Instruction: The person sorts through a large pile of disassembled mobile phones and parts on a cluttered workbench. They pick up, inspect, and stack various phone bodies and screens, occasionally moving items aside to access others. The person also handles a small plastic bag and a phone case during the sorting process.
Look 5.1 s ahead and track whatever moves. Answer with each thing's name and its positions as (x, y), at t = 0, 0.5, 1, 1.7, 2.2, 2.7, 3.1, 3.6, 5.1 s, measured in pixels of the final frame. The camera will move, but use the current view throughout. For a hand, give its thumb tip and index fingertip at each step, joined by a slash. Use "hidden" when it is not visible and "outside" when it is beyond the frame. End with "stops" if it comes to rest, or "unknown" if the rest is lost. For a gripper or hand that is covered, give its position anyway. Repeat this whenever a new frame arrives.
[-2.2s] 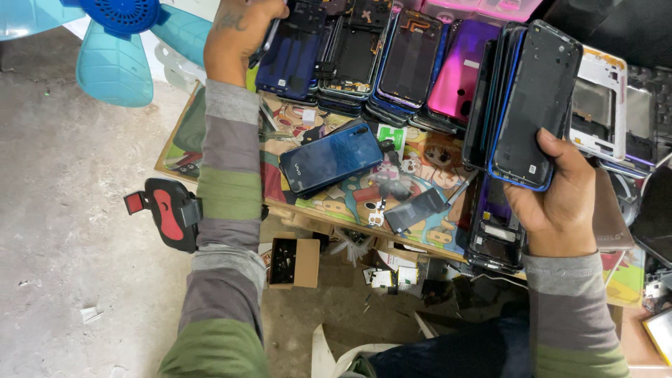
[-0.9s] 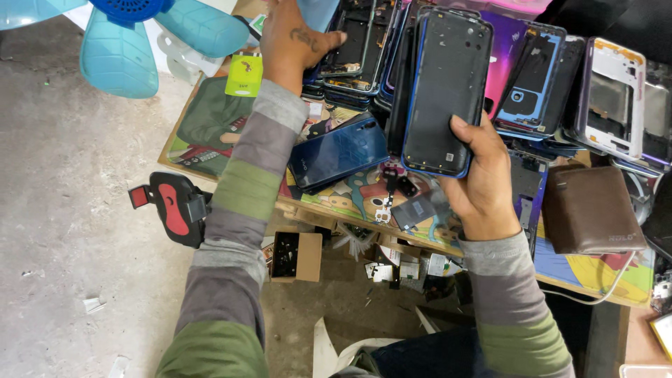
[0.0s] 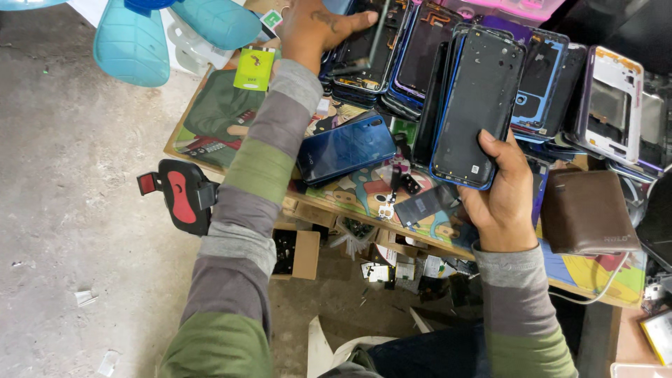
stack of black and blue phone housings: (472, 107) (486, 109) (482, 100) (480, 73) (519, 104) (492, 89) (413, 42) (414, 53) (424, 73)
bunch of phone covers with blue Vivo back: (346, 149) (346, 149) (346, 149) (346, 149) (346, 149) (346, 149) (346, 149) (346, 149) (336, 134)
bunch of phone covers with light blue back: (336, 8) (326, 22) (317, 33) (323, 33) (312, 34) (323, 26) (329, 24) (327, 45) (327, 45)
left hand: (369, 20)/(325, 7) (349, 27)/(322, 16) (313, 9)/(288, 5) (338, 40)/(313, 30) (329, 42)/(298, 22) (343, 43)/(306, 3) (353, 38)/(318, 5) (363, 74)/(342, 31) (340, 130)/(335, 118)
right hand: (487, 136)/(480, 105) (500, 139)/(492, 107) (493, 126)/(487, 97) (499, 86)/(494, 66) (533, 127)/(521, 95) (502, 108)/(499, 86) (423, 46)/(447, 31) (434, 54)/(455, 44) (373, 208)/(373, 186)

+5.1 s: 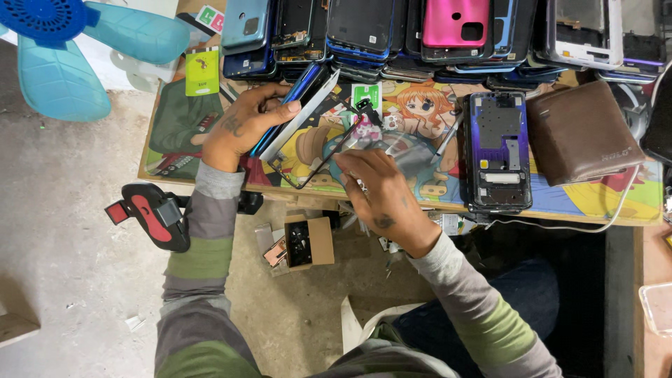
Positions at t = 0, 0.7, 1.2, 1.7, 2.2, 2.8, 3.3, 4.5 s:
bunch of phone covers with blue Vivo back: (297, 113) (301, 119) (303, 121) (305, 123) (308, 123) (323, 123) (257, 130) (250, 142)
left hand: (296, 108)/(293, 97) (305, 115)/(303, 100) (291, 98)/(302, 102) (294, 99)/(302, 91) (305, 108)/(295, 94) (326, 163)/(298, 101) (277, 160)/(234, 116) (355, 69)/(323, 48)
right hand: (346, 179)/(340, 156) (327, 166)/(315, 116) (343, 160)/(341, 135) (344, 166)/(342, 147) (343, 163)/(343, 146) (352, 187)/(341, 166) (388, 204)/(395, 173) (393, 102)/(409, 48)

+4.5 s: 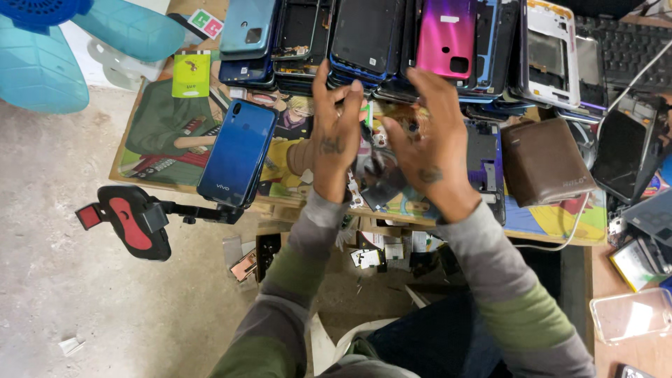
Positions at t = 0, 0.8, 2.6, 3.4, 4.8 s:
stack of black and blue phone housings: (366, 34) (377, 5) (362, 11) (351, 31) (370, 18)
left hand: (353, 89)/(321, 66) (322, 155)/(322, 148) (382, 125)/(357, 88) (387, 132)/(365, 88) (437, 122)/(411, 73)
right hand: (388, 125)/(409, 77) (379, 45)/outside (380, 53)/outside (380, 68)/outside (442, 90)/outside

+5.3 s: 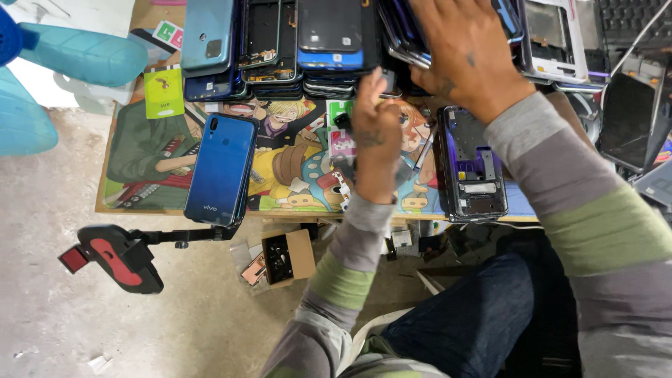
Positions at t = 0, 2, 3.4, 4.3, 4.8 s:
stack of phone covers with pink-purple back: (410, 29) (421, 9) (420, 24) (430, 12) (416, 22)
left hand: (394, 111)/(375, 67) (395, 117)/(378, 88) (403, 125)/(387, 74) (395, 132)/(385, 88) (398, 135)/(383, 95)
right hand: (416, 73)/(412, 3) (433, 45)/(465, 26) (427, 48)/(466, 30) (449, 33)/(481, 30) (456, 20)/(473, 27)

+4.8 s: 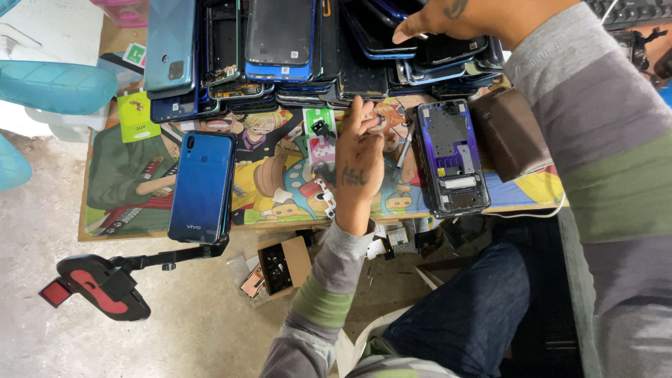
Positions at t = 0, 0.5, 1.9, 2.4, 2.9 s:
left hand: (376, 136)/(357, 97) (392, 115)/(371, 75) (445, 42)/(382, 14) (392, 67)/(344, 31) (374, 104)/(339, 57)

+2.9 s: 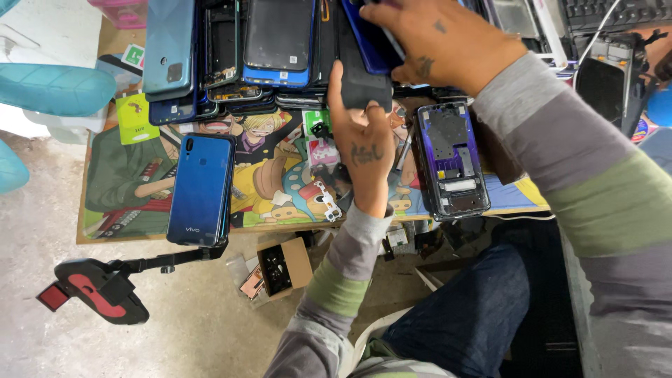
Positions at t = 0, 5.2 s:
stack of phone covers with pink-purple back: (375, 35) (461, 13)
left hand: (371, 106)/(336, 58) (455, 97)/(496, 33)

